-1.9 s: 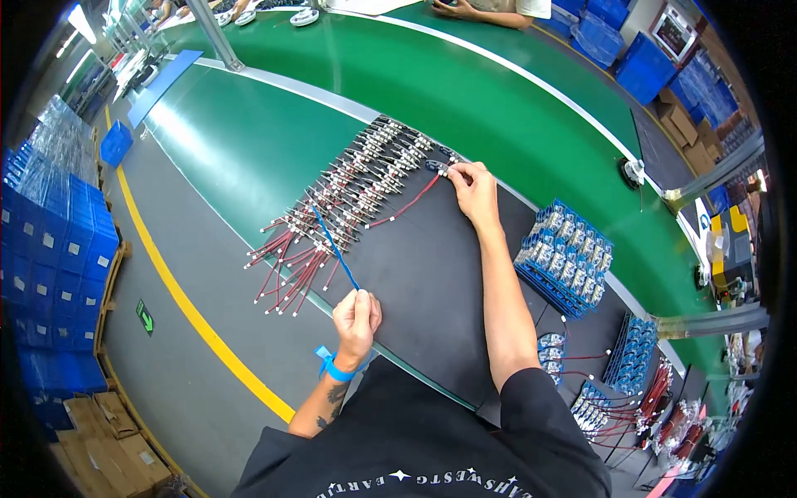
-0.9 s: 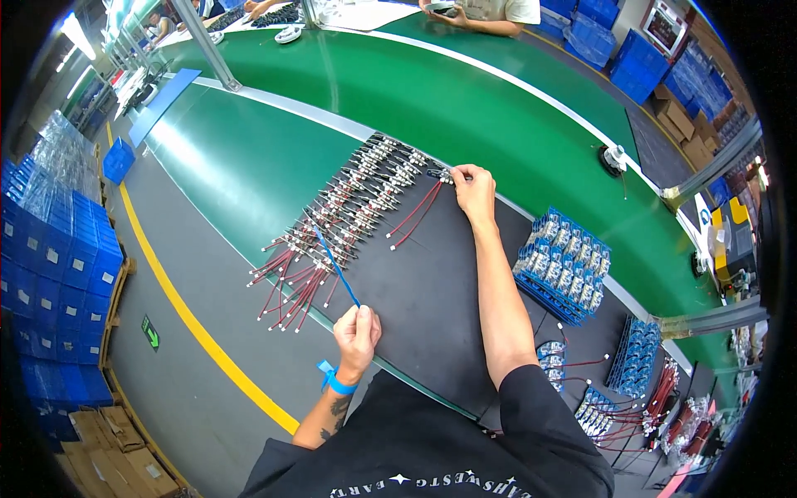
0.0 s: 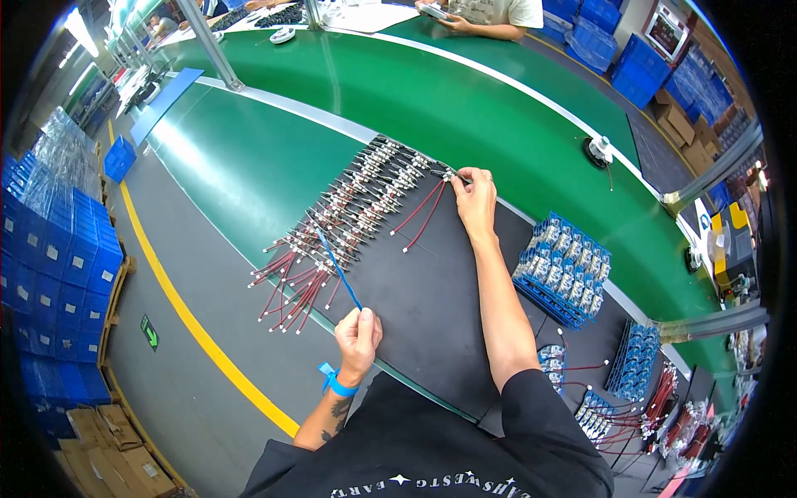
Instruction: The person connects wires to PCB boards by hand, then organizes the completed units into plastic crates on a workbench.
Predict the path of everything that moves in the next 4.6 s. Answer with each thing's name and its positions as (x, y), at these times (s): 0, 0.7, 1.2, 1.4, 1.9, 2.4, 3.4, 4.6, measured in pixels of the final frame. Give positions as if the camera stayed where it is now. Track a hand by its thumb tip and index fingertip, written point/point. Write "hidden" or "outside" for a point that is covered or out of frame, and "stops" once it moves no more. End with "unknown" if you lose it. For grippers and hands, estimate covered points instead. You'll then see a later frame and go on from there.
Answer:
thin blue edge strip: (341, 271) (340, 271) (379, 298) (495, 401) outside hidden hidden hidden
blue panel of wired circuit boards: (552, 367) (552, 367) (552, 367) (552, 367) (552, 367) (552, 367) (479, 359) (455, 306)
left hand: (366, 309)/(370, 333) (365, 308)/(369, 332) (392, 329)/(388, 348) (444, 342)/(443, 345) (458, 355)/(458, 363) (465, 355)/(474, 353) (462, 367)/(473, 356) (430, 298)/(444, 308)
right hand: (456, 178)/(461, 177) (455, 176)/(458, 174) (384, 279)/(382, 267) (489, 275)/(492, 252) outside (565, 416)/(570, 410) (496, 353)/(495, 344) (479, 303)/(469, 326)

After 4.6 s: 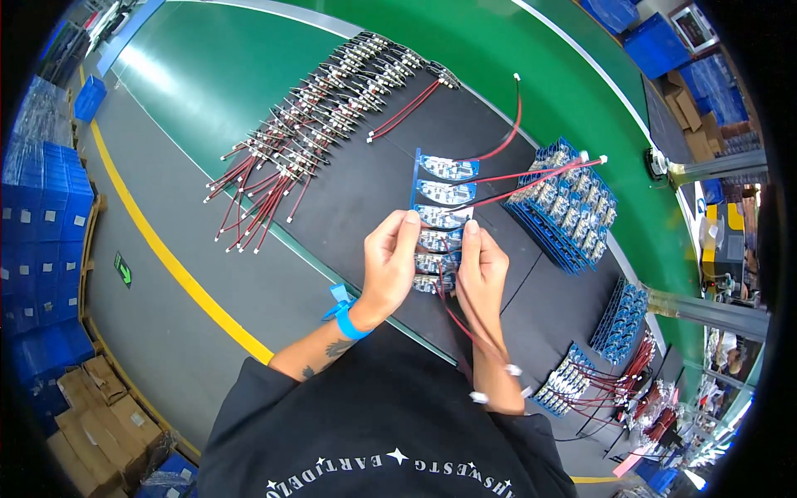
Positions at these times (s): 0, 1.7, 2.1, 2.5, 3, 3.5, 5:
blue panel of wired circuit boards: (441, 227) (396, 179) (454, 204) (455, 207) (438, 197) (407, 177) (458, 227)
small circuit board with red wire: hidden (451, 245) (452, 281) stops
small circuit board with red wire: hidden (464, 272) (464, 281) (463, 291) stops
left hand: (412, 214)/(429, 227) (371, 196)/(402, 211) (426, 210)/(445, 221) (424, 206)/(435, 207) (414, 189)/(437, 186) (373, 174)/(412, 176) (409, 216)/(439, 254)
right hand: (469, 226)/(456, 252) (466, 238)/(472, 227) (469, 229)/(474, 212) (465, 230)/(477, 223) (451, 239)/(460, 237) (473, 244)/(475, 242) (498, 230)/(499, 238)

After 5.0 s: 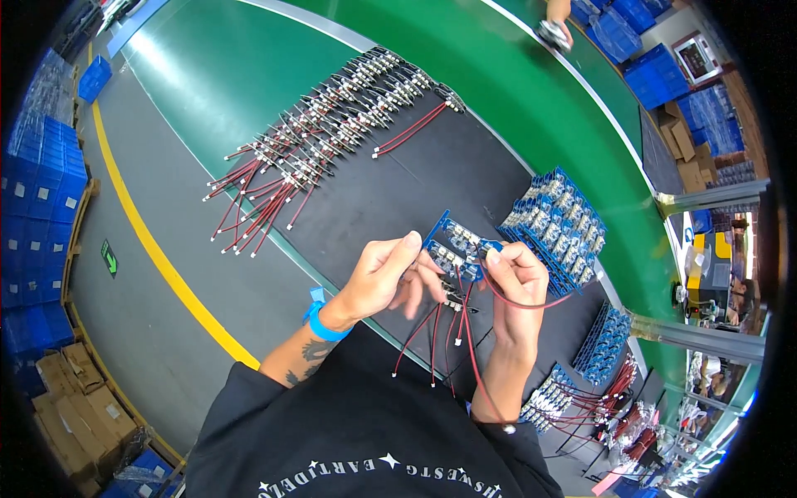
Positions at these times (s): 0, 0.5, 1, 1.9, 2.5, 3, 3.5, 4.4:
thin blue edge strip: hidden hidden hidden (369, 350) (353, 292) (360, 254) (368, 207) (327, 253)
small circuit board with red wire: hidden hidden (484, 265) (496, 303) (436, 160) (441, 158) (454, 158) (447, 114)
left hand: (411, 233)/(436, 271) (424, 239)/(442, 279) (465, 262)/(450, 283) (368, 257)/(369, 289) (339, 223)/(330, 249) (364, 178)/(374, 169) (394, 197)/(392, 197) (347, 188)/(359, 179)
right hand: (494, 252)/(495, 260) (490, 252)/(487, 254) (506, 275)/(505, 278) (524, 291)/(517, 293) (465, 179)/(468, 168) (463, 176)/(466, 172) (475, 184)/(482, 179) (464, 127)/(465, 125)

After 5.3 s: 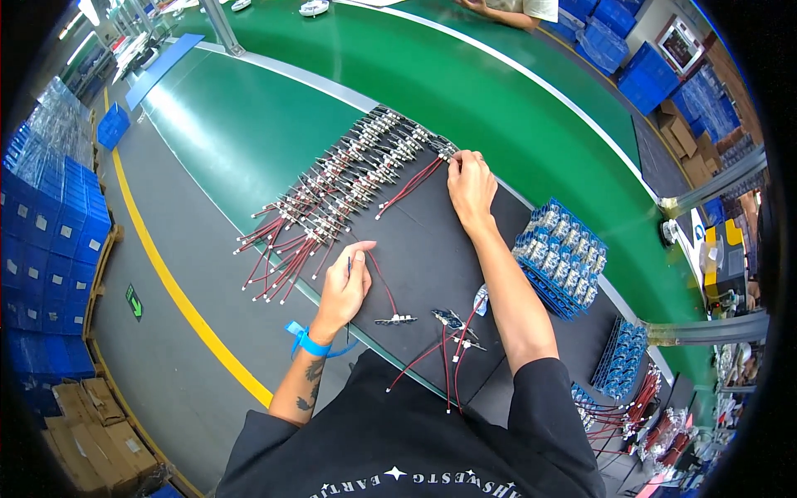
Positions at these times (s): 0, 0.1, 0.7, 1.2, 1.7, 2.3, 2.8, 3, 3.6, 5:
thin blue edge strip: (350, 266) (350, 268) (354, 265) (363, 275) (364, 250) (371, 233) (353, 232) (364, 243) (398, 277) (369, 243)
small circuit board with red wire: (396, 320) (396, 320) (398, 316) (430, 243) (439, 174) (440, 158) (441, 159) (441, 159) (441, 159) hidden
small circuit board with red wire: (481, 300) (481, 300) (481, 300) (481, 300) (481, 300) (481, 300) (481, 300) (482, 293) (474, 296) (441, 163)
left hand: (362, 253)/(374, 247) (363, 254)/(374, 247) (365, 251)/(380, 249) (389, 269)/(387, 268) (375, 250)/(365, 250) (380, 230)/(374, 222) (365, 223)/(368, 227) (379, 230)/(389, 232) (423, 278)/(426, 290) (376, 237)/(374, 229)
right hand: (456, 160)/(459, 159) (456, 161)/(459, 160) (410, 325)/(401, 308) (439, 248)/(429, 235) (455, 185)/(453, 180) (449, 164)/(450, 161) (487, 236)/(487, 234) (494, 291)/(483, 283) (494, 288)/(487, 277) (449, 170)/(453, 169)

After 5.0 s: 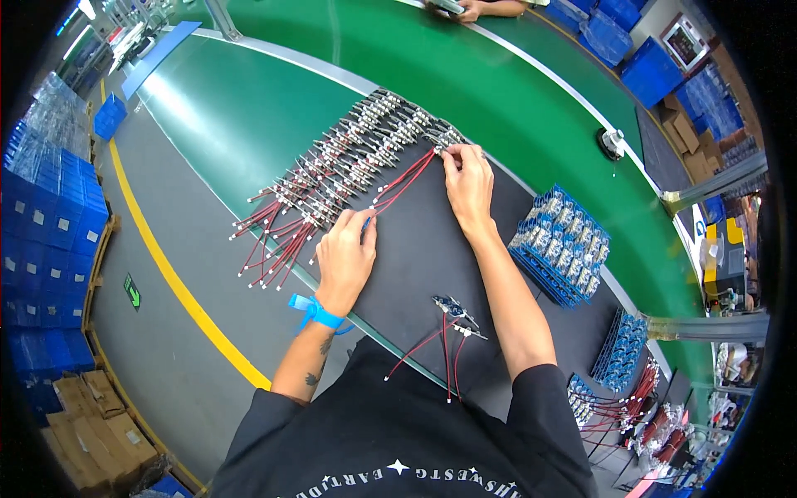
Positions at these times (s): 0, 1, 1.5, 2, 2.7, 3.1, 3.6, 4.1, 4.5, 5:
thin blue edge strip: (365, 229) (368, 245) (408, 319) (389, 286) (370, 287) (377, 219) (374, 228) (395, 330) (391, 326) (366, 346)
small circuit board with red wire: (450, 306) (450, 306) (435, 303) (443, 251) (436, 228) (434, 155) stops
small circuit board with red wire: (453, 317) (453, 317) (453, 317) (453, 317) (453, 317) (453, 317) (453, 317) (456, 291) (440, 253) (432, 255)
left hand: (373, 222)/(371, 214) (381, 233)/(376, 221) (427, 323)/(418, 315) (417, 282)/(417, 281) (382, 289)/(380, 282) (382, 220)/(374, 215) (382, 226)/(376, 220) (414, 333)/(406, 325) (411, 329)/(409, 327) (403, 338)/(393, 336)
right hand: (448, 154)/(452, 153) (458, 308)/(461, 288) (444, 317)/(445, 304) (440, 274)/(449, 252) (442, 240)/(447, 237) (433, 161)/(441, 159) (446, 169)/(451, 164) (444, 291)/(453, 288) (461, 256)/(458, 248) (453, 271)/(453, 263)

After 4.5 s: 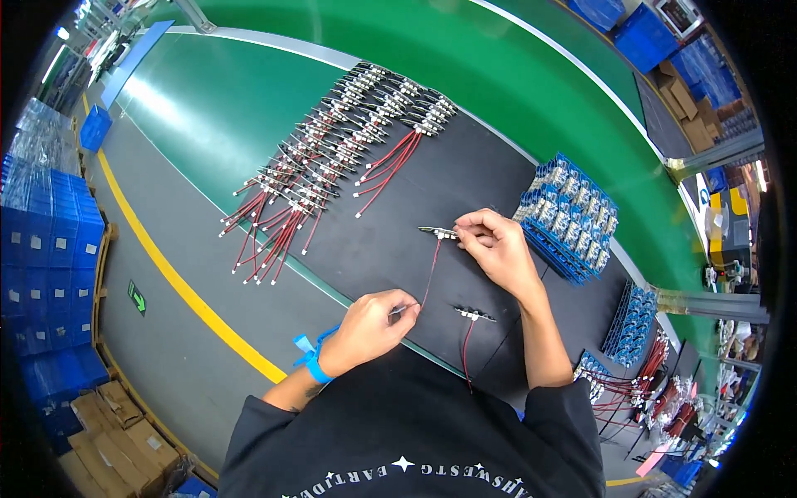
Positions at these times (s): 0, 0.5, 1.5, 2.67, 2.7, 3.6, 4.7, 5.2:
thin blue edge strip: (395, 311) (369, 334) (365, 226) (369, 251) (366, 251) (363, 234) (404, 300) (365, 213)
small circuit board with red wire: (441, 233) (432, 236) (421, 137) (412, 148) (410, 149) (421, 138) (420, 137) hidden
small circuit board with red wire: (474, 315) (474, 315) (474, 315) (474, 315) (474, 315) (474, 315) (446, 231) (419, 146)
left hand: (416, 312)/(413, 311) (408, 323)/(397, 321) (371, 222)/(364, 220) (379, 252)/(367, 247) (378, 252)/(366, 247) (371, 229)/(360, 228) (432, 302)/(431, 296) (373, 194)/(367, 195)
right hand: (463, 233)/(459, 224) (456, 249)/(456, 241) (429, 147)/(431, 141) (434, 167)/(438, 156) (431, 159)/(436, 147) (435, 149)/(436, 145) (460, 233)/(463, 227) (428, 156)/(430, 151)

